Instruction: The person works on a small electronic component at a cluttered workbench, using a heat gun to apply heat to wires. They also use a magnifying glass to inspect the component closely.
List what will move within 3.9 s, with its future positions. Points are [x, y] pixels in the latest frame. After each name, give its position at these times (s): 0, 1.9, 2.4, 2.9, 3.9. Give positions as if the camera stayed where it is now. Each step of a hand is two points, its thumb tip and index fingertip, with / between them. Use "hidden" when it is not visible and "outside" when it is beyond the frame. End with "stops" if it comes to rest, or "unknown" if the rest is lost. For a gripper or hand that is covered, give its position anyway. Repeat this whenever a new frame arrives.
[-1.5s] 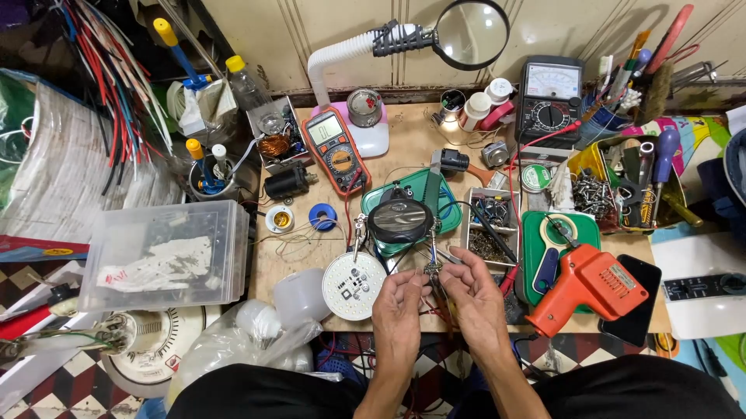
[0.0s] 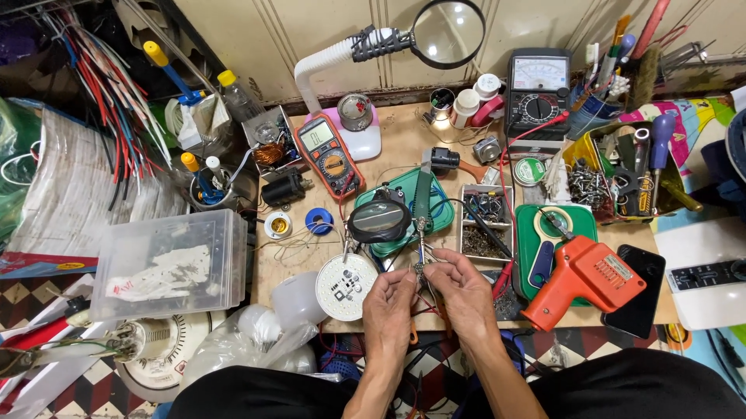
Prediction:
left hand: [411, 276]/[414, 273] [479, 311]/[481, 310] unknown
right hand: [427, 270]/[430, 253] [567, 273]/[563, 268] [484, 199]/[491, 199] [513, 202]/[512, 202] [561, 286]/[570, 298]

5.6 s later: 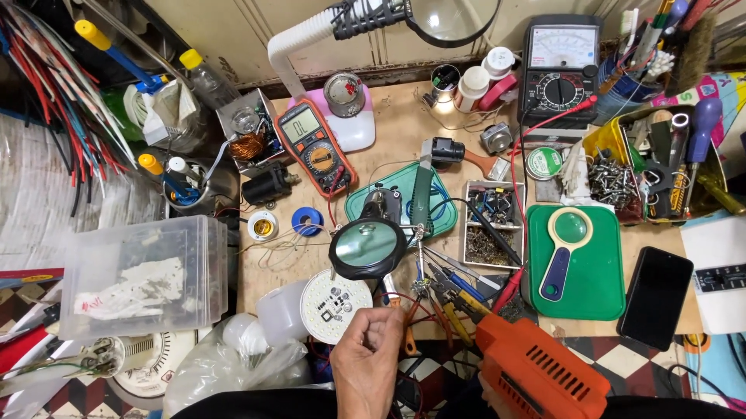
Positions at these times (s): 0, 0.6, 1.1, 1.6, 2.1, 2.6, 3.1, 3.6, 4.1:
orange soldering gun: hidden [648, 314] outside [684, 318] [595, 275] stops
cream hand magnifier with blue handle: [563, 250] [563, 250] [572, 247] [562, 300] [493, 352] [509, 325] [443, 326] [438, 327] [434, 332]
left hand: [399, 313]/[403, 320] [423, 325]/[425, 325] [575, 281]/[552, 265] [560, 322]/[547, 336] [492, 386]/[494, 382] [404, 324]/[410, 311] [417, 296]/[423, 290] [424, 294]/[425, 284] [420, 299]/[421, 284]

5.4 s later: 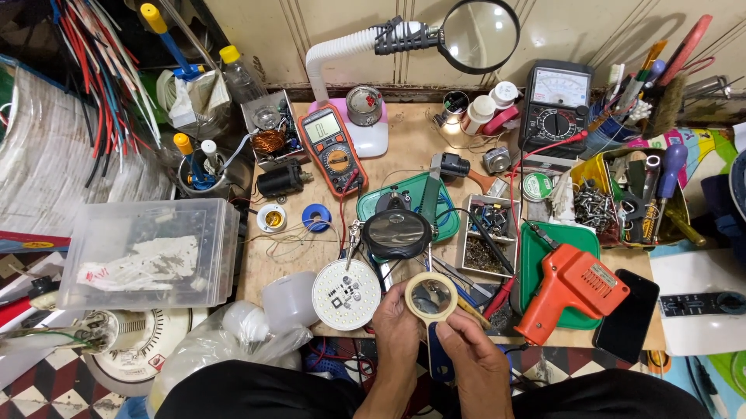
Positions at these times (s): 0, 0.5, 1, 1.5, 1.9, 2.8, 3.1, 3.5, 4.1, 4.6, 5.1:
cream hand magnifier with blue handle: [436, 324] [499, 270] [409, 225] [346, 270] [527, 296] [496, 304] [492, 306] [445, 320] [432, 322] [431, 324] [491, 308]
black magnifier lens of the helping-hands stand: [396, 234] [396, 234] [377, 240] [370, 253] [365, 263] stops
left hand: [428, 298]/[425, 281] [414, 288]/[418, 284] [410, 289]/[416, 284] [415, 288]/[416, 292] [415, 292]/[420, 289] [419, 286]/[423, 279] [415, 288]/[421, 281] [409, 291]/[418, 285] [408, 293]/[418, 285] [411, 296]/[417, 287] [409, 302]/[413, 295]
right hand: [440, 330]/[435, 311] [502, 274]/[491, 267] [399, 252]/[397, 225] [345, 285]/[371, 265] [524, 295]/[506, 298] [496, 311]/[476, 320] [492, 312]/[469, 329] [448, 323]/[425, 334] [437, 324]/[426, 309] [436, 327]/[426, 311] [494, 310]/[471, 331]

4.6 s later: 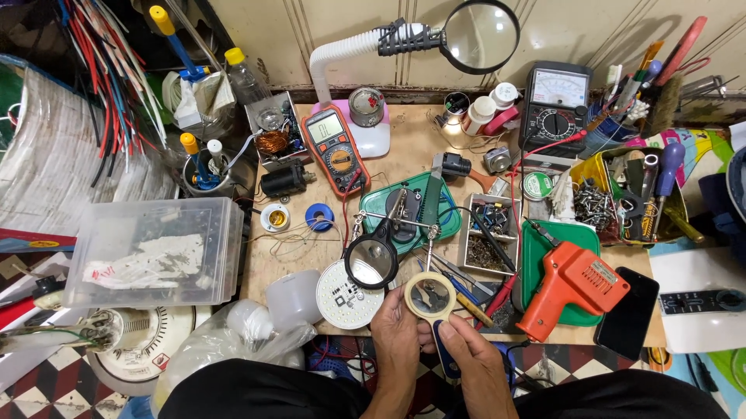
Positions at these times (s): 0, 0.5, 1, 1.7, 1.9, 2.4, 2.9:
orange soldering gun: [576, 282] [576, 282] [576, 282] [591, 281] [617, 295] [554, 337] [516, 345]
cream hand magnifier with blue handle: [438, 320] [497, 304] [491, 223] [498, 234] stops
left hand: [417, 294]/[423, 285] [415, 299]/[419, 293] [422, 334]/[425, 313] [416, 315]/[426, 316] [420, 317]/[426, 315] [420, 312]/[425, 314] [418, 307]/[422, 319]
right hand: [443, 324]/[432, 309] [500, 307]/[477, 328] [508, 249]/[522, 239] [555, 281]/[555, 294] [563, 305]/[566, 314] [509, 355]/[510, 359] [478, 366]/[500, 323]

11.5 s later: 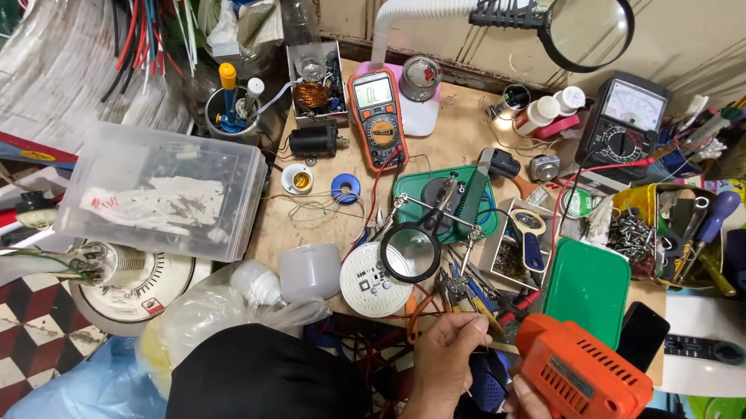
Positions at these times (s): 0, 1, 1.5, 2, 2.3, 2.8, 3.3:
orange soldering gun: [580, 370] hidden hidden hidden [532, 371] [518, 370] [509, 368]
left hand: [482, 321]/[486, 323] [467, 312]/[469, 313] [467, 309]/[468, 314] [460, 304]/[463, 309] stops

